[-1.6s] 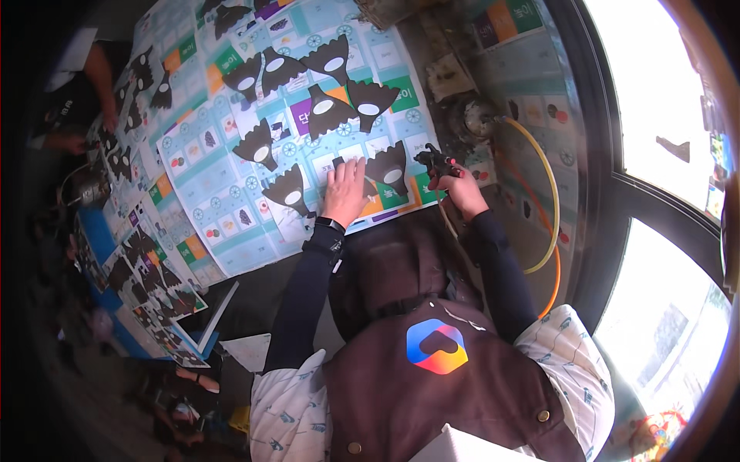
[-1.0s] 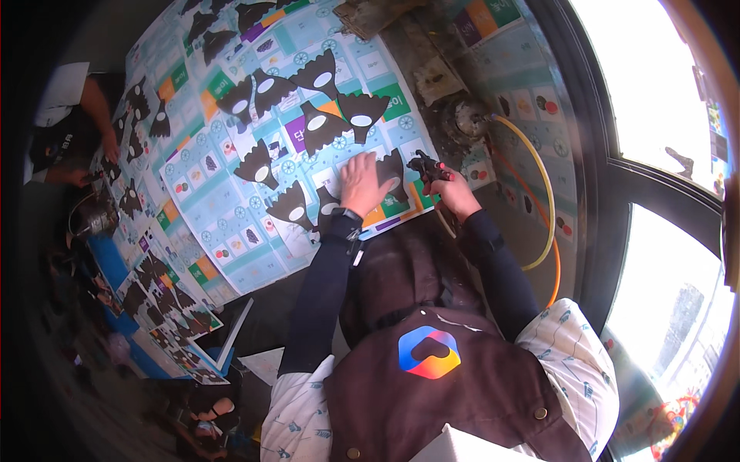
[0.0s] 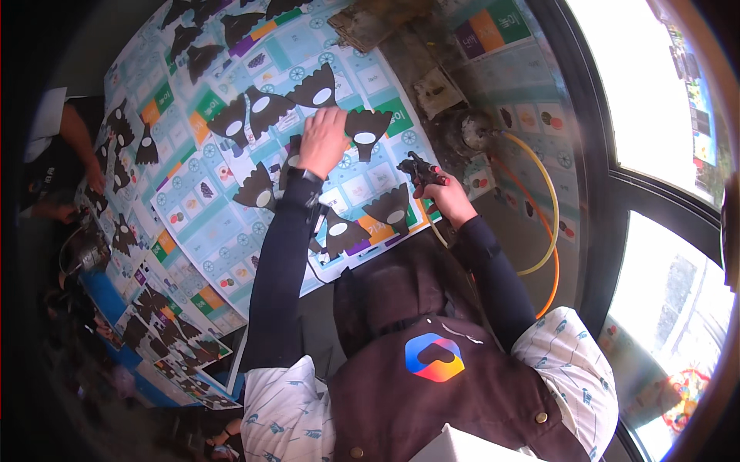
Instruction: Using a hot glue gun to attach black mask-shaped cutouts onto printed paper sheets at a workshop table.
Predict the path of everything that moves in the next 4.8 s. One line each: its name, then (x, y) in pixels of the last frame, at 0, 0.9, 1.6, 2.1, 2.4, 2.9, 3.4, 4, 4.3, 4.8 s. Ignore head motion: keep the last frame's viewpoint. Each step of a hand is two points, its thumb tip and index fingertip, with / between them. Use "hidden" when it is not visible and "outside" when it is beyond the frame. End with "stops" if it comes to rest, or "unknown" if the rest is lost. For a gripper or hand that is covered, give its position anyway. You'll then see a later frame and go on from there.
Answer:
black glue spray gun: (421, 173) (385, 155) (389, 159) (398, 155) (395, 156) (392, 162) (399, 159) (364, 81) (349, 80) (354, 84)
black cutout with white oval: (367, 132) (364, 147) stops
left hand: (347, 141)/(345, 117) (343, 150)/(340, 140) (343, 151)/(340, 140) (344, 150)/(340, 139) (344, 150)/(340, 139) (343, 150)/(340, 138) (344, 149)/(340, 138) (299, 105)/(291, 90) (320, 104)/(312, 89) (322, 103)/(315, 88)
right hand: (426, 191)/(422, 184) (393, 170)/(392, 171) (394, 173)/(396, 177) (405, 168)/(405, 171) (401, 173)/(398, 172) (398, 174)/(401, 180) (407, 171)/(408, 174) (375, 101)/(371, 101) (355, 94)/(355, 99) (360, 97)/(360, 102)

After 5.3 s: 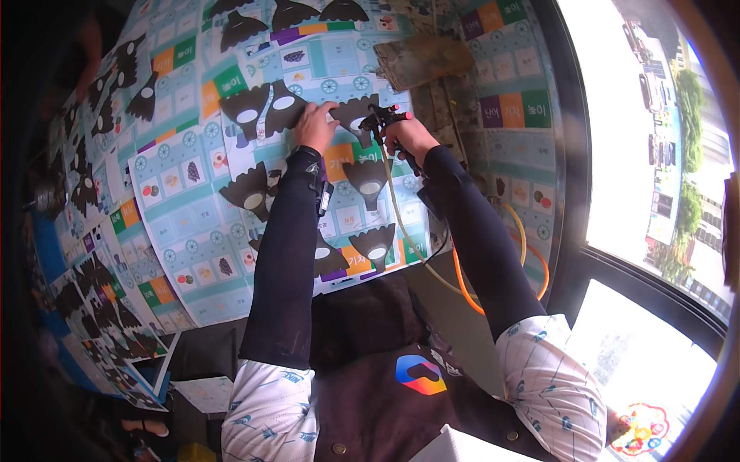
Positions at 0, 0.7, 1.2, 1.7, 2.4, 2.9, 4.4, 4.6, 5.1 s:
black glue spray gun: (383, 120) (389, 118) (393, 117) (394, 125) (369, 117) (329, 102) (326, 107) (335, 107) (337, 97)
black cutout with white oval: (283, 107) (283, 107) (283, 107) (283, 107) (283, 107) (304, 126) (311, 126) stops
left hand: (337, 122)/(336, 106) (336, 122)/(335, 105) (336, 122)/(335, 106) (336, 115)/(335, 103) (294, 140)/(282, 118) (294, 145)/(298, 106) (295, 144)/(298, 105) (295, 145)/(297, 106) (282, 130)/(284, 117)
right hand: (388, 134)/(385, 139) (394, 136)/(391, 136) (397, 135)/(395, 136) (398, 143)/(390, 141) (374, 142)/(365, 135) (333, 115)/(333, 123) (332, 120)/(334, 130) (339, 119)/(341, 129) (338, 115)/(333, 116)

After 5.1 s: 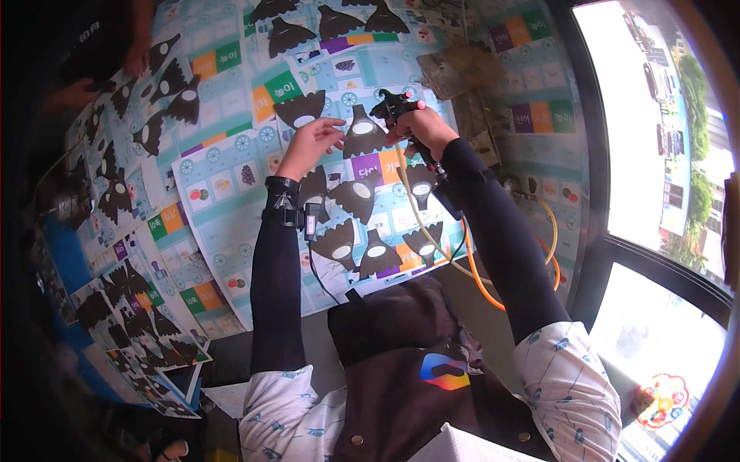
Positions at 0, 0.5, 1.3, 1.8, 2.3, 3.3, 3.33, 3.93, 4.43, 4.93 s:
black glue spray gun: (395, 107) (359, 107) (323, 121) (327, 118) (332, 120) (348, 130) (348, 133) (460, 233) (458, 224) (469, 232)
black cutout with white oval: (301, 113) (309, 120) (303, 128) (303, 129) (301, 131) (309, 127) (307, 129) (345, 137) stops
black cutout with white oval: (313, 188) (313, 188) (313, 188) (313, 188) (313, 188) (313, 188) (313, 188) (319, 199) (304, 201) (296, 184)
left hand: (337, 137)/(338, 125) (295, 125)/(292, 109) (293, 134)/(290, 120) (293, 134)/(290, 120) (293, 134)/(290, 121) (295, 131)/(293, 118) (293, 132)/(291, 120) (317, 205)/(303, 187) (359, 212)/(346, 184) (285, 199)/(268, 196)
right hand: (399, 124)/(392, 125) (362, 122)/(363, 131) (330, 135)/(332, 145) (334, 130)/(337, 141) (338, 136)/(339, 142) (351, 147)/(352, 153) (355, 151)/(354, 156) (465, 250)/(470, 230) (461, 242)/(471, 225) (424, 240)/(435, 223)

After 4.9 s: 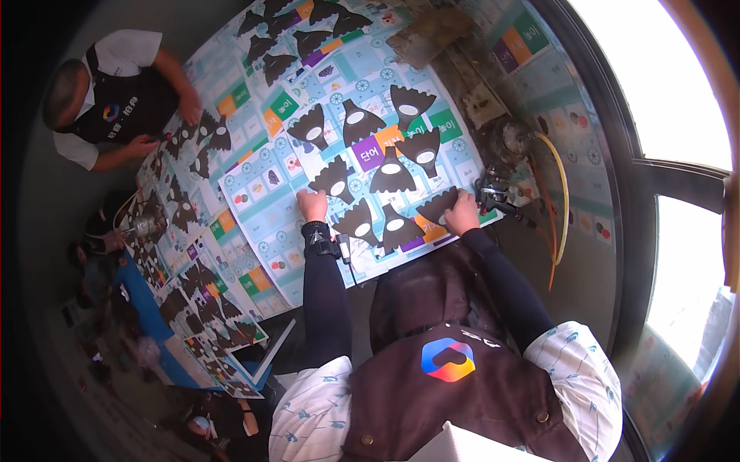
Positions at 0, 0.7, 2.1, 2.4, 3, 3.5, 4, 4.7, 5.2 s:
printed sheet with glued cutouts: (376, 170) (383, 172) (388, 187) (388, 187) (395, 234) (368, 288) (393, 316) (394, 302) (452, 314)
black cutout with white oval: (333, 181) (328, 204) (328, 204) (328, 204) (328, 204) (328, 204) (328, 204) (328, 204) hidden
left hand: (313, 193)/(301, 194) (310, 131)/(298, 119) (396, 327)/(395, 324) (441, 345)/(440, 343) (472, 345)/(471, 341) (461, 319)/(457, 316) (479, 253)/(467, 252) (475, 243)/(471, 248) (533, 265)/(528, 267)
right hand: (448, 211)/(458, 191) (433, 100)/(441, 95) (445, 173)/(452, 166) (422, 177)/(424, 164) (478, 210)/(473, 193) (473, 200)/(459, 194) (416, 191)/(409, 198) (407, 197)/(405, 204) (367, 224)/(372, 229)

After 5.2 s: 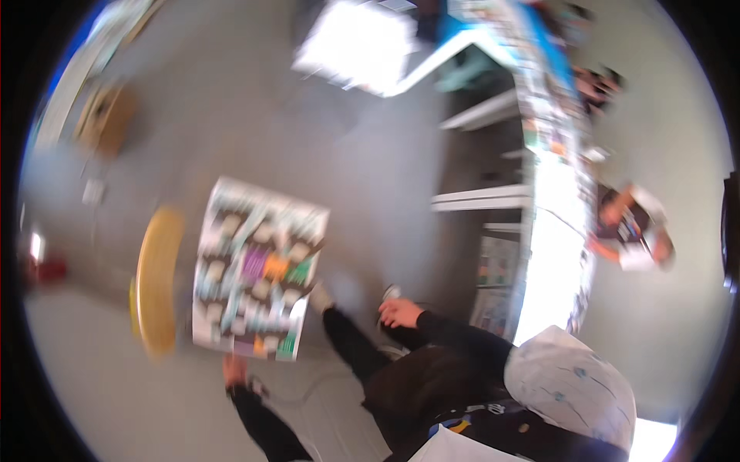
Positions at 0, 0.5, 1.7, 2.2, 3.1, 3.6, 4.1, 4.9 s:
printed sheet with glued cutouts: (257, 271) (203, 234) hidden hidden hidden hidden hidden hidden
printed sheet with plain black cutouts: (445, 90) (445, 90) (489, 119) (494, 123) (534, 37) (531, 47) (567, 30) (567, 30)
left hand: (246, 360)/(246, 353) (230, 297)/(238, 296) (432, 100)/(434, 104) (424, 106)/(430, 106) (489, 25)/(491, 27) (496, 24)/(494, 28) (519, 70)/(517, 75) (461, 70)/(460, 74)
right hand: (388, 316)/(381, 311) (357, 296)/(354, 290) (429, 232)/(427, 232) (436, 228)/(434, 226) (461, 217)/(460, 215) (483, 177)/(480, 178) (528, 139)/(525, 144) (534, 127)/(538, 137)

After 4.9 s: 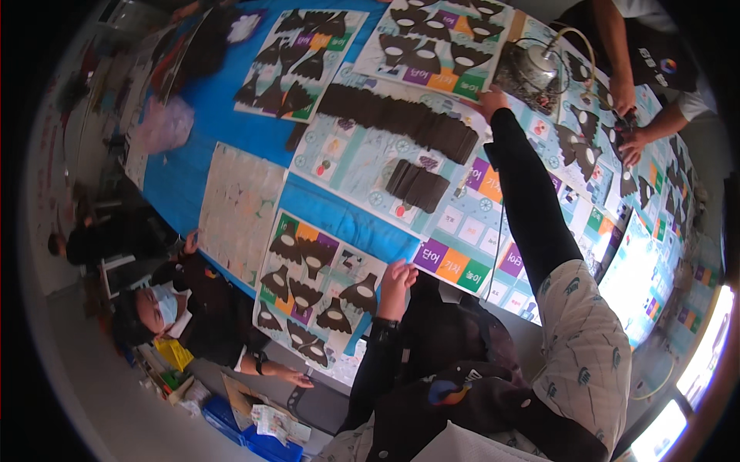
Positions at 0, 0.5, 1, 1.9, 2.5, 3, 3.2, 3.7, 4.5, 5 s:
printed sheet with oval-marked cutouts: (437, 44) (411, 62) (400, 96) (509, 252) (586, 324) (596, 334) (596, 334) (607, 335) stops
pale printed sheet with oval-marked cutouts: hidden hidden hidden (576, 396) (576, 396) (576, 396) (576, 396) (576, 396) (466, 202) (461, 220)
left hand: (399, 273)/(399, 265) (400, 294)/(403, 286) (408, 334)/(411, 325) (417, 319)/(429, 302) (495, 243)/(501, 220) (502, 295)/(500, 292) (486, 303)/(480, 294) (437, 170)/(421, 132) (431, 214)/(432, 210) (426, 219)/(420, 209)
right hand: (452, 107)/(463, 98) (485, 122)/(469, 114) (507, 178)/(504, 157) (555, 322)/(555, 306) (559, 376)/(564, 366) (560, 383)/(565, 375) stops

